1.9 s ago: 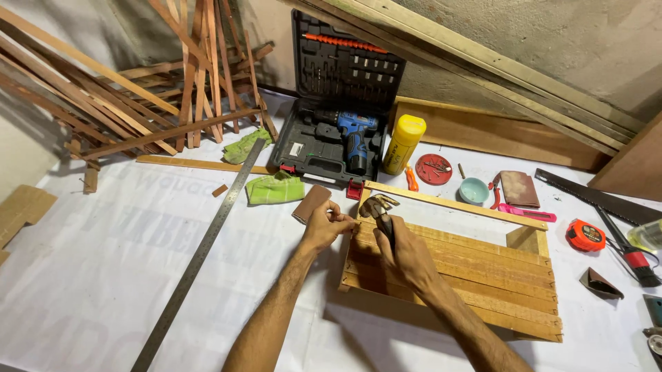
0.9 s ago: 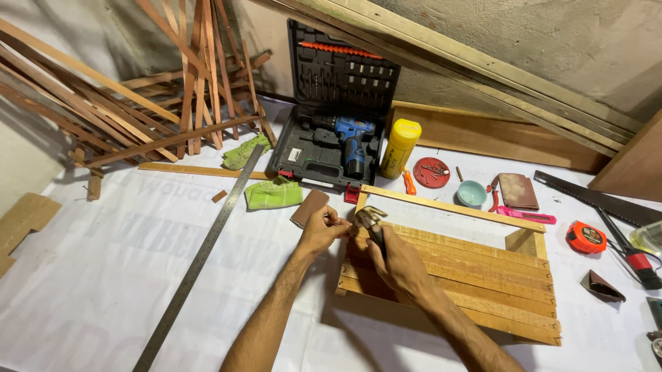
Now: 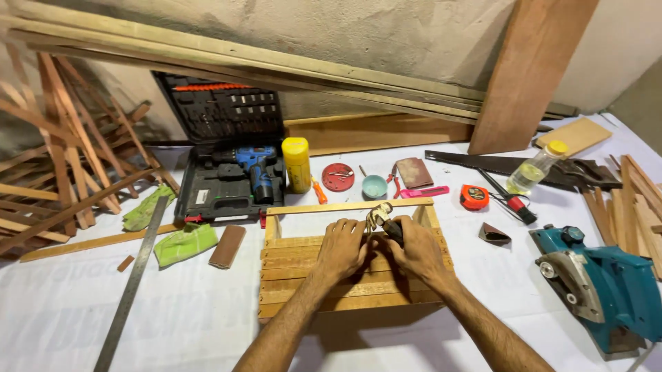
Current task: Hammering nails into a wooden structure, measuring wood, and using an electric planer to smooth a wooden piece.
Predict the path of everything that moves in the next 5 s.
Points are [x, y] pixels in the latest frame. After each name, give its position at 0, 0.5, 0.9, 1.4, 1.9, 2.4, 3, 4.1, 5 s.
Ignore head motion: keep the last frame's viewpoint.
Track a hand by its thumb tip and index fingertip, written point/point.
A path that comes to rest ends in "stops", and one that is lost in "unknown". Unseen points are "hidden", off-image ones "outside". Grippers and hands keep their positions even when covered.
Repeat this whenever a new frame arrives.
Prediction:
claw hammer with black handle: [388, 224] [467, 229] [450, 230] stops
slatted wooden rack: [354, 265] [358, 267] [365, 264] [364, 264] [360, 266] [315, 288] [106, 332] outside outside
left hand: [370, 244]/[364, 225] [442, 251]/[435, 232] [423, 241]/[402, 235] [416, 242]/[399, 233] [385, 311]/[356, 263] [308, 328]/[278, 292] [103, 330]/[14, 353] outside outside
right hand: [390, 240]/[397, 224] [466, 237]/[476, 229] [450, 242]/[459, 230] [445, 228]/[445, 210] [357, 255]/[365, 239] [310, 265]/[328, 258] [139, 306]/[158, 307] [13, 356]/[29, 360] [24, 340]/[36, 331]

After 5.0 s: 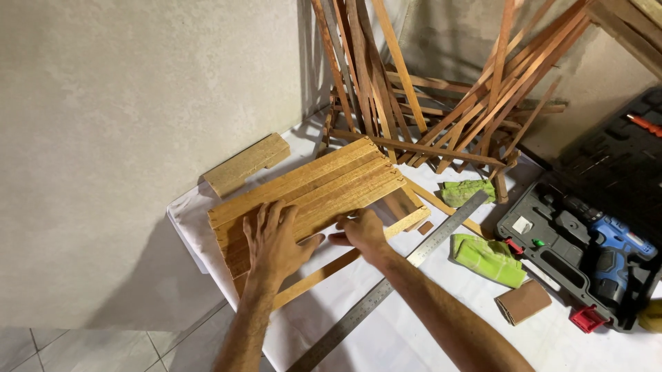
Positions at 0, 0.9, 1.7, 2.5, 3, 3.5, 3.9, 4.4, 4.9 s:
slatted wooden rack: [316, 215] [315, 207] outside stops
left hand: [319, 241]/[296, 208] [329, 212]/[319, 188] [450, 273]/[452, 239] outside outside outside outside outside outside
right hand: [339, 220]/[341, 217] [336, 211]/[334, 189] [461, 277]/[465, 239] outside outside outside outside outside outside

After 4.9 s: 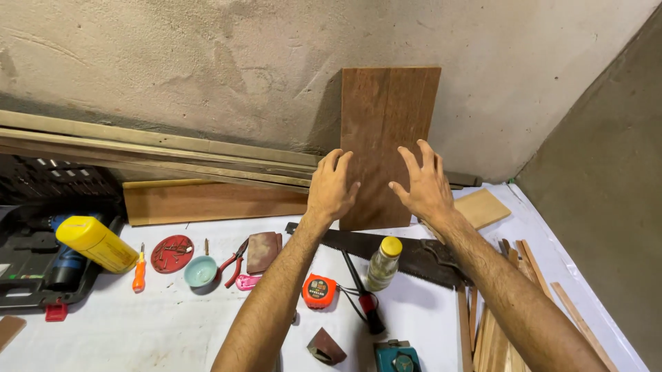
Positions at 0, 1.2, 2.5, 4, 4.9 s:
wide dark brown wooden board: [385, 145] [386, 151] [225, 244] outside outside
left hand: [356, 185]/[348, 152] [352, 176]/[335, 127] [179, 293]/[107, 240] outside outside/[87, 357]
right hand: [393, 187]/[402, 148] [388, 182]/[435, 132] [238, 277]/[253, 189] outside/[103, 359] outside/[254, 367]

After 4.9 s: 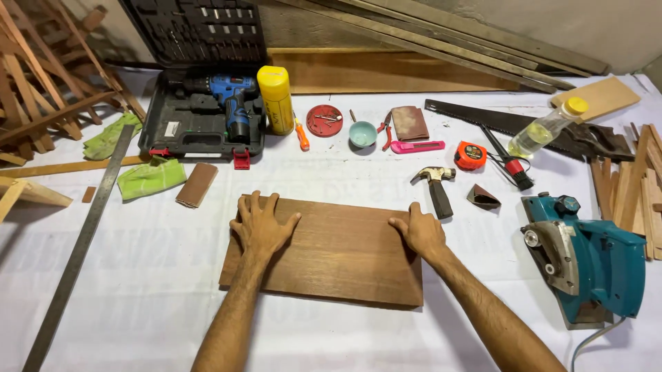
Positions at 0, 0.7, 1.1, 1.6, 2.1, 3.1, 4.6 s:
wide dark brown wooden board: [326, 251] [325, 250] [243, 226] stops
pile of thin wooden strips: [631, 186] [631, 186] [631, 186] [631, 186] [631, 186] [630, 230] [656, 228]
left hand: [298, 218]/[277, 197] [293, 224]/[270, 203] [380, 225]/[376, 204] [568, 219]/[571, 204] [628, 225]/[632, 208] [661, 243]/outside outside
right hand: [390, 221]/[413, 214] [387, 212]/[405, 207] [422, 214]/[434, 198] [595, 200]/[604, 187] outside outside outside

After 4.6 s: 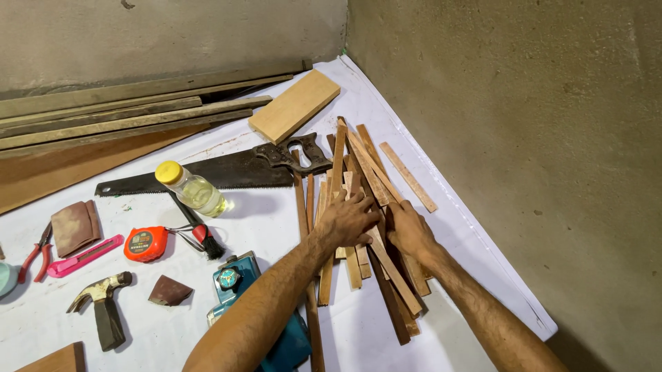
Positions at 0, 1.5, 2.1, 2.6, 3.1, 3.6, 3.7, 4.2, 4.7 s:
thin light wooden strip: [393, 271] [393, 271] [414, 258] [431, 254] [341, 176] [196, 258] [152, 279] outside outside
pile of thin wooden strips: [367, 229] [375, 224] [374, 226] [373, 225] [363, 213] stops
left hand: [372, 246]/[378, 219] [357, 248]/[367, 222] [370, 255]/[371, 215] [368, 238]/[375, 203] [356, 217]/[365, 176] [282, 218]/[283, 196] [258, 221]/[255, 207] [118, 298]/[100, 285] outside
right hand: [393, 236]/[393, 204] [408, 216]/[402, 212] [392, 232]/[392, 231] [397, 211]/[400, 210] [389, 197]/[391, 186] [321, 215]/[317, 209] [296, 224]/[292, 214] [152, 291]/[151, 278] outside

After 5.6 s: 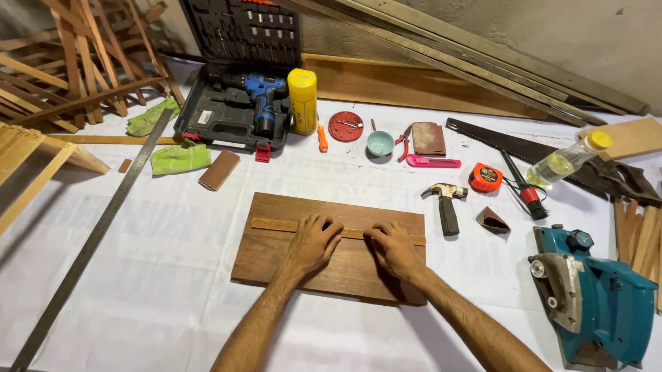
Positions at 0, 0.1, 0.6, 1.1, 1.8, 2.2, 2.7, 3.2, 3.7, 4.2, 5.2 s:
thin light wooden strip: [339, 231] [339, 233] [333, 232] [333, 232] [333, 232] [338, 230] [350, 236] [321, 221] [302, 215] [279, 209] [368, 234]
teal electric planer: [592, 298] [592, 298] [592, 298] [583, 300] [579, 301] [501, 277] [448, 252] [400, 237] [375, 229] [342, 224] [284, 213]
left hand: [340, 237]/[341, 227] [344, 239]/[343, 224] [469, 257]/[475, 245] [568, 296]/[575, 261] [474, 248]/[475, 230] [366, 235]/[352, 219] [356, 238]/[339, 229] [324, 231]/[330, 221] [275, 214]/[243, 198] [252, 205]/[255, 206] [226, 195]/[235, 196]
right hand: [372, 244]/[366, 233] [376, 248]/[367, 235] [515, 250]/[516, 232] [593, 275]/[586, 283] [588, 288]/[601, 307] [510, 258]/[524, 284] [455, 242]/[464, 258] [402, 224]/[417, 239] [374, 217]/[390, 232] [339, 208]/[355, 224] [268, 192]/[286, 209]

